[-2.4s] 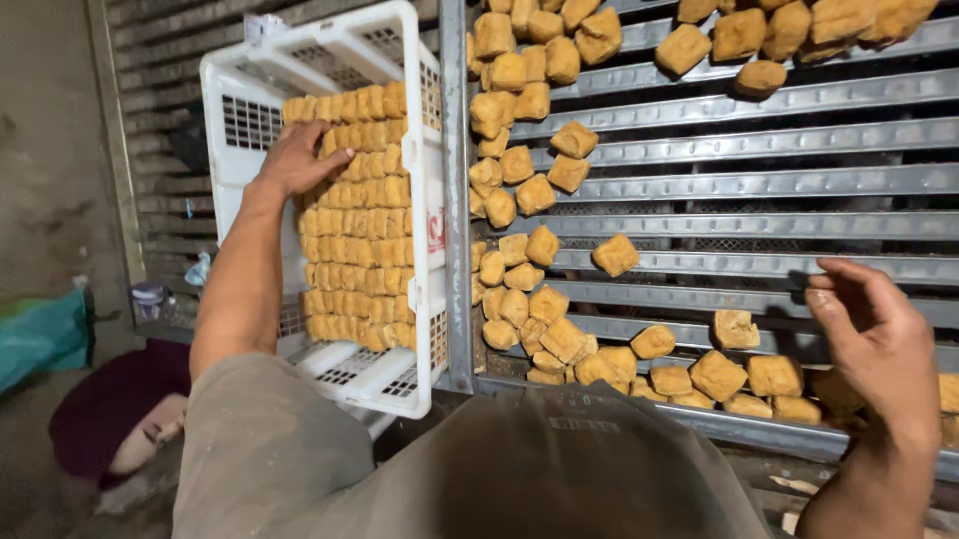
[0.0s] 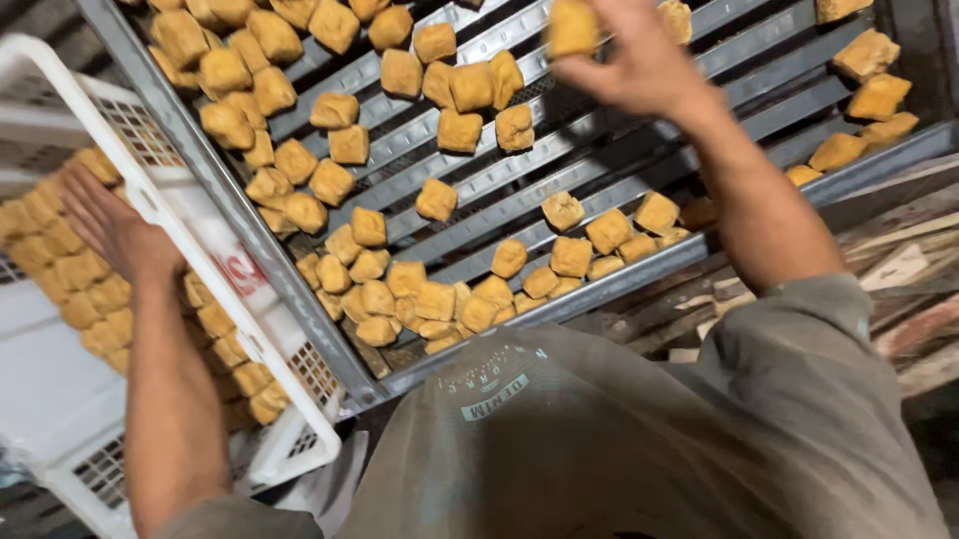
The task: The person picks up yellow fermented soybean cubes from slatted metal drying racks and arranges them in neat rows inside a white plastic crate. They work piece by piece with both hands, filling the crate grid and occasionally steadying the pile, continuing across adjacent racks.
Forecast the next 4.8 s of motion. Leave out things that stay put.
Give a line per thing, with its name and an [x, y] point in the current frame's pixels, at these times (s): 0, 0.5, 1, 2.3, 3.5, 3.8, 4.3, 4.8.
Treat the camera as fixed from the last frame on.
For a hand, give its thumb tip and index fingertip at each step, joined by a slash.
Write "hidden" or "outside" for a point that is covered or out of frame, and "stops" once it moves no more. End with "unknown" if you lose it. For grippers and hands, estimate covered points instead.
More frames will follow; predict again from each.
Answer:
stack of yellow soybean cubes: [572, 28] [614, 24] [650, 20] [442, 126] outside [163, 400] [276, 384] [281, 405]

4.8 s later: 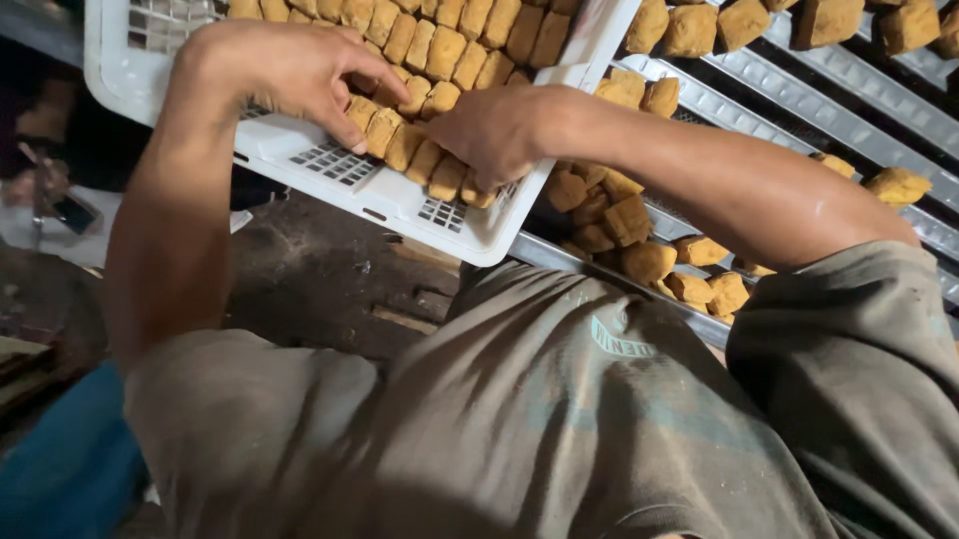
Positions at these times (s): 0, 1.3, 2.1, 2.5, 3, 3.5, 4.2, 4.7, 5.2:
stack of yellow soybean cubes: hidden [878, 192] [799, 182] [943, 121] hidden hidden outside outside outside
left hand: [359, 148]/[405, 98] [322, 156]/[337, 98] [307, 154]/[273, 131] [288, 140]/[277, 141] [323, 142]/[317, 142] [339, 132]/[336, 133] [370, 131]/[357, 129] [405, 135]/[373, 138] [446, 174]/[391, 150]
right hand: [476, 216]/[467, 174] [839, 197]/[881, 186] [762, 212]/[790, 199] [877, 157]/[927, 130] unknown

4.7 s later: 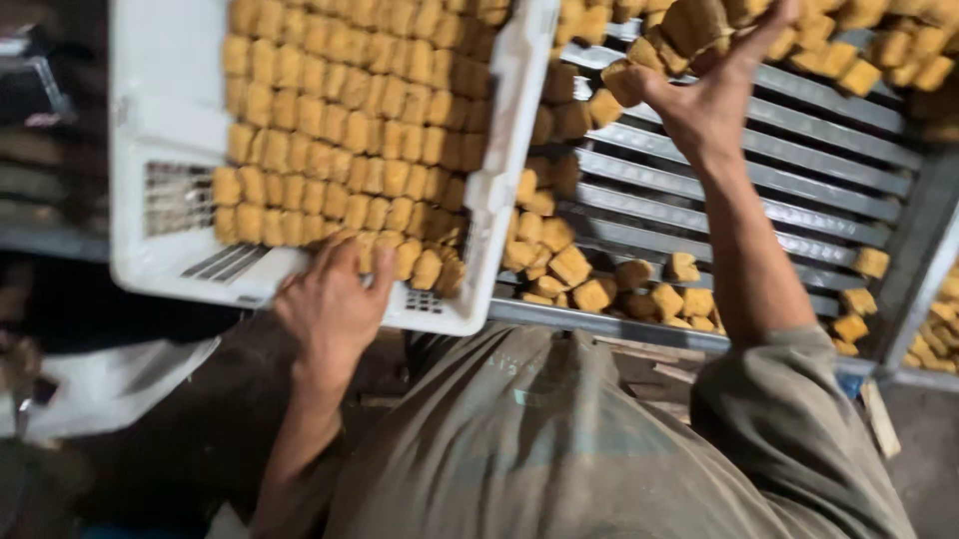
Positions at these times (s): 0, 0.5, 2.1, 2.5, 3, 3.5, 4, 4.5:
stack of yellow soybean cubes: [689, 33] [178, 209] [303, 237] stops
stack of yellow soybean cubes: hidden hidden hidden [554, 137] [527, 241] [623, 256] [642, 210] [600, 208]
left hand: [384, 250]/[356, 257] [425, 273]/[372, 263] [404, 245]/[381, 201] [428, 252]/[423, 198] [429, 203]/[438, 165] [423, 223]/[429, 196] stops
right hand: [635, 79]/outside [262, 225]/[166, 152] unknown

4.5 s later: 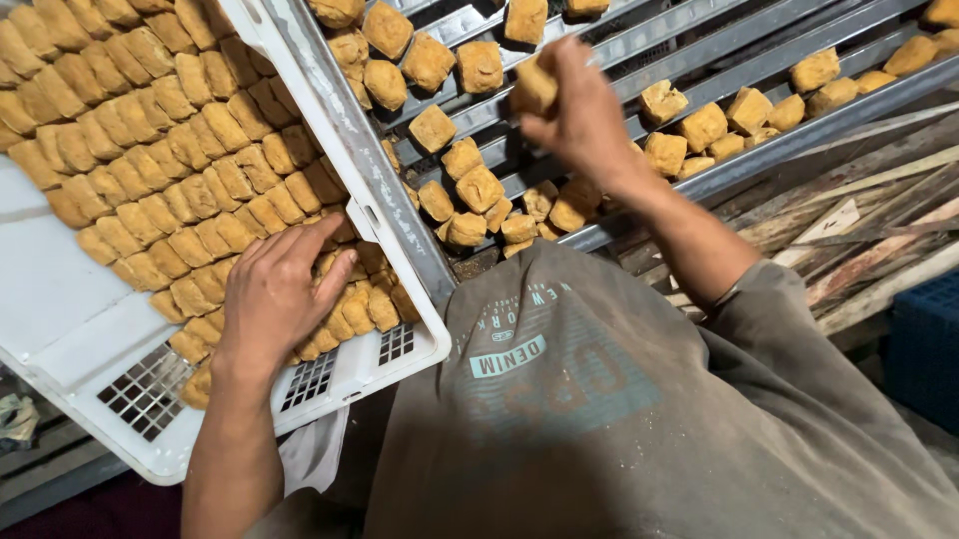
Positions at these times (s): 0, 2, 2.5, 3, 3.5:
stack of yellow soybean cubes: [536, 85] [280, 269] [330, 263] [339, 278] [362, 269]
left hand: [350, 255]/[334, 219] [200, 274]/[198, 237] [316, 296]/[300, 245] [320, 305]/[312, 260] [319, 302]/[288, 267]
right hand: [529, 107]/[548, 64] [337, 271]/[257, 274] [348, 272]/[280, 253] [364, 279]/[332, 263] [419, 107]/[405, 75]

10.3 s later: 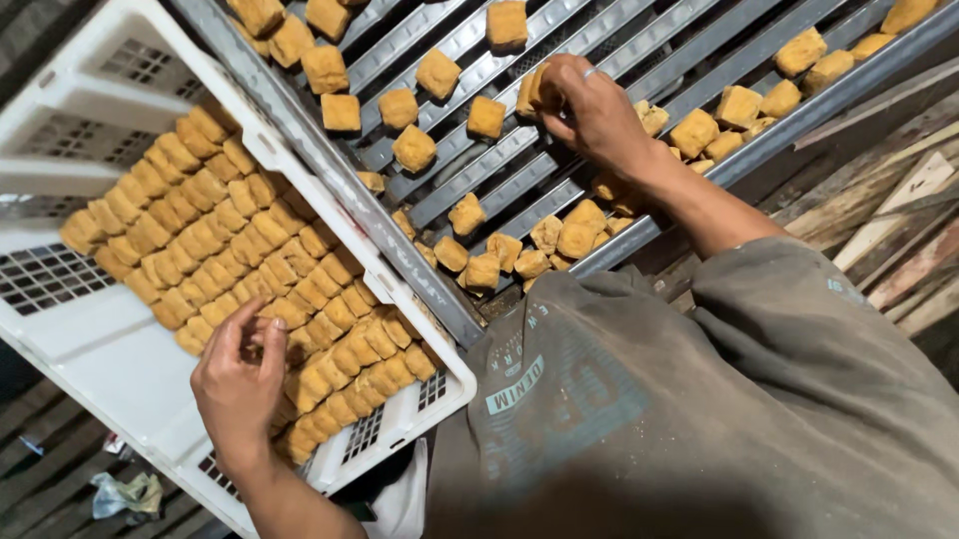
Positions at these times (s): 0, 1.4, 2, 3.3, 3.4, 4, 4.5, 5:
stack of yellow soybean cubes: [536, 91] [450, 38] [382, 63] [351, 298] [352, 299] [366, 293] [358, 301] [352, 310]
bunch of yellow soybean cubes: hidden hidden hidden hidden hidden hidden [373, 83] [418, 156]
left hand: [275, 322]/[257, 301] [303, 318]/[279, 292] [303, 319]/[275, 293] [342, 330]/[312, 289] [343, 330]/[313, 286] [341, 327]/[321, 305] [331, 330]/[294, 308] [325, 348]/[291, 327]
right hand: [546, 109]/[554, 75] [460, 73]/outside [404, 105]/[372, 35] [376, 298]/[316, 314] [385, 292]/[318, 301] [292, 185]/[290, 182] [413, 95]/[357, 60] [444, 186]/[409, 167]

